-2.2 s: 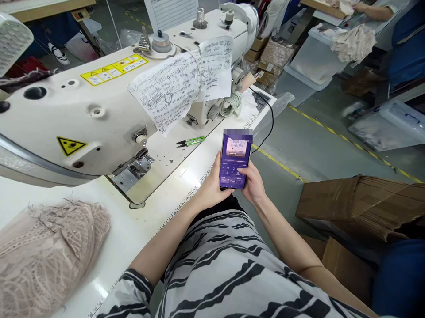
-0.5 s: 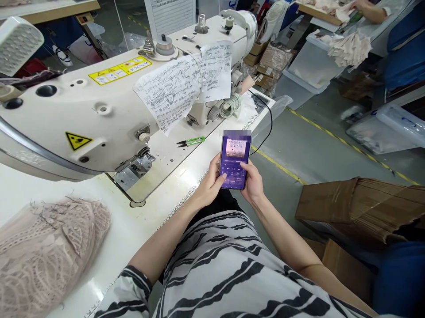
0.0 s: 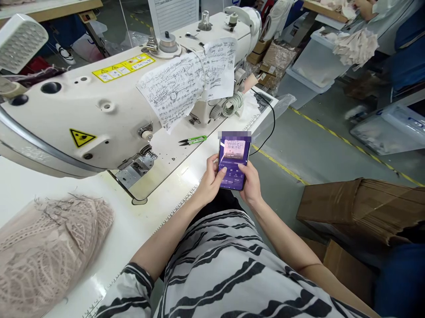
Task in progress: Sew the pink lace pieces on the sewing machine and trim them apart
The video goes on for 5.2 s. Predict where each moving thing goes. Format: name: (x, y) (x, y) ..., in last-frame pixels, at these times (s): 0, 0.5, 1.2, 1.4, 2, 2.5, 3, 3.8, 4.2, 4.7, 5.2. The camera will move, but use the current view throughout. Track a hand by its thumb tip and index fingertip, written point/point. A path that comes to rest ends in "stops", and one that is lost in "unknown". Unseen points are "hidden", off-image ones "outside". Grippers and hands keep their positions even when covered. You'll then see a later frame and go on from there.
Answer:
smartphone: (234, 163) (237, 162) (239, 163) (239, 164) (237, 164) (236, 163) (236, 163) (237, 163) (236, 162) (239, 148) (232, 133)
left hand: (225, 166)/(220, 155) (240, 189)/(224, 150) (243, 200)/(224, 149) (242, 195)/(225, 150) (240, 192)/(222, 151) (239, 193)/(222, 150) (238, 188)/(223, 152) (238, 191)/(222, 151) (241, 194)/(222, 150) (236, 176)/(212, 146) (238, 179)/(227, 151)
right hand: (238, 163)/(233, 158) (247, 160)/(240, 157) (255, 160)/(236, 162) (255, 159)/(237, 163) (249, 160)/(236, 157) (247, 159)/(236, 160) (248, 159)/(235, 157) (249, 159)/(232, 153) (248, 159)/(233, 154) (252, 145)/(241, 138) (244, 121)/(238, 123)

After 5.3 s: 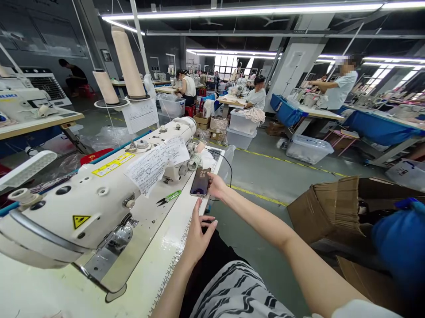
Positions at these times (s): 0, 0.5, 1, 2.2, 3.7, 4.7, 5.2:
left hand: (213, 218)/(199, 199) (216, 219)/(203, 202) (216, 218)/(207, 211) (213, 217)/(210, 213) (217, 217)/(213, 230) stops
right hand: (206, 169)/(201, 173) (210, 164)/(203, 168) (218, 198)/(218, 182) (218, 214)/(213, 197) (219, 217)/(213, 198) (233, 256)/(232, 246) (250, 264)/(248, 265)

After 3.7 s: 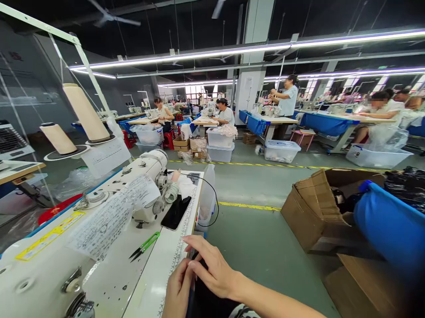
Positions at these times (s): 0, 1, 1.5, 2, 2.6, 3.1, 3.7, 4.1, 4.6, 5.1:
right hand: (192, 263)/(183, 241) (231, 301)/(227, 286) (251, 306)/(248, 307) (231, 307)/(224, 290) (247, 306)/(239, 295) (225, 278)/(219, 255) (206, 274)/(209, 268) (183, 277)/(186, 273) (210, 292)/(205, 294) (207, 314)/outside

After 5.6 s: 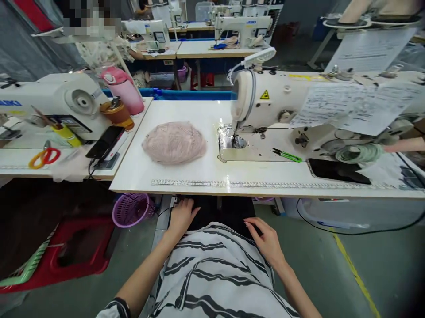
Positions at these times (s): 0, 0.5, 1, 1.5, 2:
green thread snips: (288, 155) (288, 155) (286, 154) (288, 147) (289, 145)
left hand: (196, 206)/(192, 205) (206, 233)/(205, 233) (189, 155)/(189, 135) (194, 153)/(197, 131) (220, 149)/(220, 149)
right hand: (247, 222)/(242, 222) (226, 224)/(219, 225) (282, 164)/(273, 155) (288, 148)/(277, 145) (246, 149)/(248, 146)

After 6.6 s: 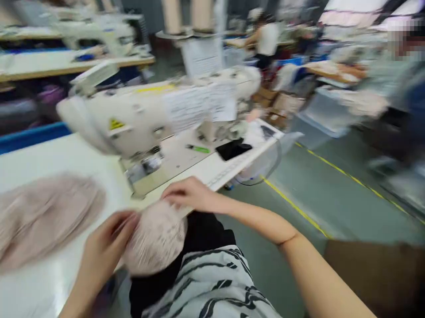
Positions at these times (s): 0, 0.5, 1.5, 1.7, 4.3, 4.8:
pink lace piece: (154, 237) (155, 212) (151, 200) (149, 197) (145, 196) (144, 195)
left hand: (143, 211)/(142, 215) (136, 187)/(138, 185) (159, 191)/(158, 175) (159, 189)/(157, 172) (155, 189)/(156, 172) (155, 188)/(155, 172)
right hand: (168, 201)/(163, 204) (163, 167)/(162, 167) (153, 161)/(157, 164) (158, 161)/(161, 164) unknown

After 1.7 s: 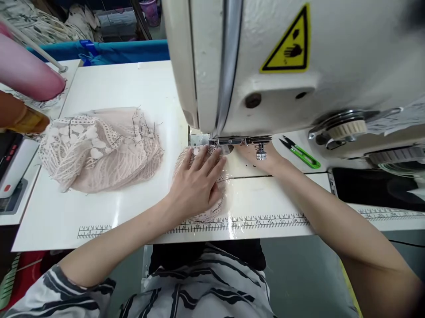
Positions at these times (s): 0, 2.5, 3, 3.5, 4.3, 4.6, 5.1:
pink lace piece: (203, 185) (199, 182) (199, 180) (198, 181) (197, 174) (200, 170) (200, 163)
left hand: (219, 183)/(225, 158) (215, 180)/(224, 157) (214, 179)/(223, 157) (206, 219)/(208, 205) (206, 191)/(206, 180) (205, 179)/(210, 183) (195, 171)/(206, 178)

